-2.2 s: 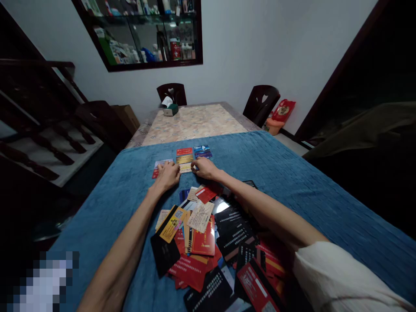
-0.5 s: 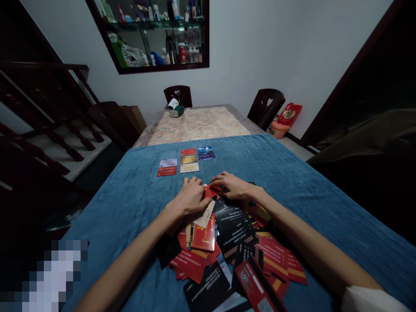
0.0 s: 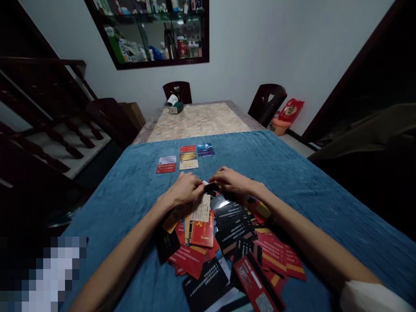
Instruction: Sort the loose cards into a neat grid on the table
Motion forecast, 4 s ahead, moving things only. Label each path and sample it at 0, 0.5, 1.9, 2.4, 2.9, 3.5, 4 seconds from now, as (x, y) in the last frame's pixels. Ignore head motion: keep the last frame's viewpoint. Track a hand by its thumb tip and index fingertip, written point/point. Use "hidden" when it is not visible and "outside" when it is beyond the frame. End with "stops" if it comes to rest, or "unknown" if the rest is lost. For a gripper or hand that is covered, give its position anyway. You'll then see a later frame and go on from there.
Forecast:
red card with gold emblem: (209, 185) (206, 182) (211, 175) (208, 178) (208, 179) (205, 180) (204, 180)
left hand: (203, 186)/(198, 196) (199, 179)/(202, 184) (200, 183)/(206, 183) (206, 182)/(210, 178) (197, 184)/(200, 185) stops
right hand: (216, 183)/(209, 186) (220, 180)/(210, 180) (215, 169)/(211, 170) (208, 178)/(208, 177) (214, 175)/(210, 172) (216, 176)/(212, 175) (217, 178)/(211, 174)

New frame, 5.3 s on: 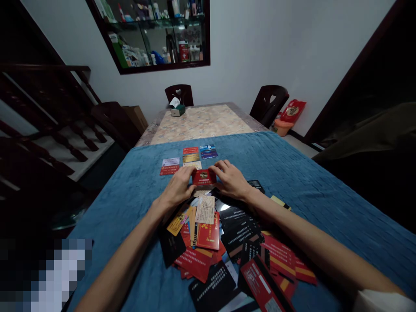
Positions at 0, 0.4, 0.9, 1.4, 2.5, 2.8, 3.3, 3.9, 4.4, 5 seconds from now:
red card with gold emblem: (204, 178) (192, 179) stops
beige card with printed text: (205, 210) (205, 210) (205, 210) (205, 210) (205, 210) (205, 210) (205, 210) (205, 210) (215, 229) (211, 222)
left hand: (194, 185)/(199, 173) (186, 185)/(189, 175) (185, 183)/(188, 177) (186, 181)/(190, 177) (190, 190)/(192, 193) (193, 194)/(196, 193) (205, 205)/(206, 205) (203, 201)/(206, 199) (210, 214)/(204, 213) (207, 213)/(204, 215)
right hand: (215, 181)/(209, 170) (201, 187)/(199, 174) (199, 183)/(198, 173) (199, 181)/(199, 174) (203, 191)/(201, 190) (208, 196)/(205, 195) (216, 205)/(215, 204) (209, 194)/(210, 197) (221, 224)/(210, 216) (218, 223)/(206, 209)

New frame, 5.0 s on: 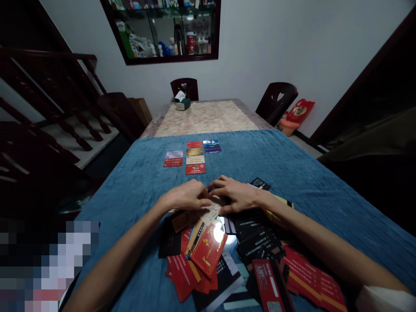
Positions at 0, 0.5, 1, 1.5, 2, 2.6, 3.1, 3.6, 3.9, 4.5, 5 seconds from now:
beige card with printed text: (212, 212) (213, 204) (211, 187) (211, 185) (220, 175) (218, 179) (211, 178) (211, 176) (213, 176) (212, 169) (198, 157)
left hand: (208, 203)/(205, 206) (211, 215)/(208, 203) (206, 192)/(202, 196) (203, 190)/(201, 194) (208, 185)/(214, 180) (212, 180)/(214, 179) (202, 181)/(208, 175) (200, 179)/(206, 173) (200, 179)/(206, 172) (202, 175)/(207, 159) (188, 162)/(193, 157)
right hand: (219, 214)/(208, 200) (216, 210)/(212, 199) (221, 188)/(215, 189) (222, 185)/(218, 185) (226, 169)/(218, 169) (216, 177)/(213, 175) (223, 180)/(214, 173) (222, 183)/(213, 170) (223, 181)/(215, 169) (218, 176)/(216, 163) (206, 164)/(204, 155)

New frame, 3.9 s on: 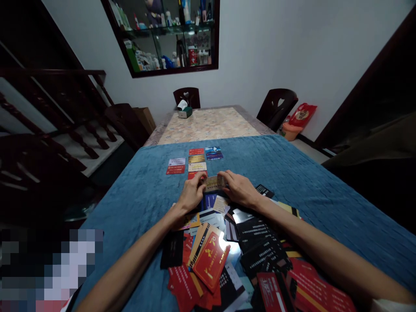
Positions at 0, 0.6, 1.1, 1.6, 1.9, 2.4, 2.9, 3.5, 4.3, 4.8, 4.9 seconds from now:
beige card with printed text: (215, 183) (214, 177) (201, 165) stops
left hand: (203, 186)/(208, 179) (204, 183)/(209, 167) (191, 170)/(195, 164) (191, 169)/(195, 166) (191, 170)/(194, 167) (190, 170)/(194, 171) stops
right hand: (226, 188)/(217, 176) (221, 183)/(218, 171) (208, 172)/(206, 162) (205, 168)/(204, 164) (205, 169)/(204, 165) (205, 170)/(204, 167) (205, 169)/(204, 167) (205, 168)/(203, 167) (206, 165)/(204, 165) (203, 175)/(200, 174) (206, 177)/(201, 178)

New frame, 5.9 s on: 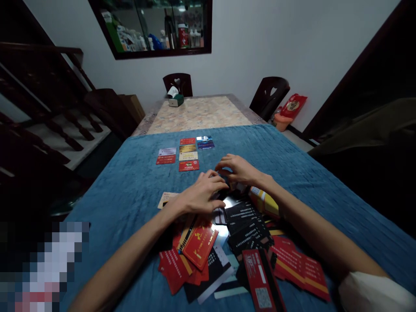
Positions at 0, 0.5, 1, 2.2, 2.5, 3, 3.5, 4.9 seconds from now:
black card with white text: (240, 213) (240, 213) (240, 213) (227, 200) (225, 202) (231, 199) (229, 192) (216, 173)
dark red card with black stripe: (261, 278) (249, 266) (223, 222) hidden hidden hidden hidden (203, 202)
left hand: (226, 206)/(232, 193) (246, 243)/(257, 226) (219, 203)/(231, 200) (219, 209)/(217, 204) (230, 215)/(224, 199) (235, 220)/(235, 198) (227, 201)/(228, 200) (203, 179)/(215, 170)
right hand: (219, 172)/(216, 174) (222, 171)/(216, 173) (225, 189)/(219, 185) (232, 211)/(218, 196) (230, 199)/(226, 192) (233, 192)/(236, 192) (228, 184)/(239, 186) (225, 173)/(215, 163)

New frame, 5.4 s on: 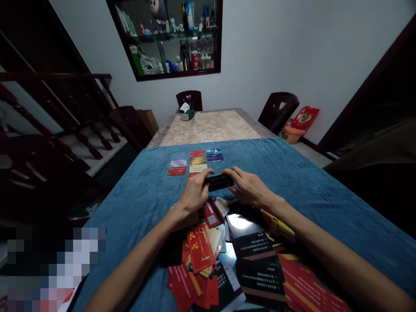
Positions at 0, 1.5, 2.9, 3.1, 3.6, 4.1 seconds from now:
black card with white text: (220, 182) (182, 150) (182, 156) (182, 156) (182, 156) hidden
left hand: (206, 184)/(216, 174) (175, 155)/(178, 152) (175, 159)/(180, 157) (175, 159)/(181, 157) (175, 158)/(180, 155) (187, 149)/(189, 149)
right hand: (231, 186)/(221, 174) (188, 156)/(185, 148) (187, 158)/(186, 155) (187, 158)/(186, 155) (188, 156)/(186, 152) (199, 157)/(199, 157)

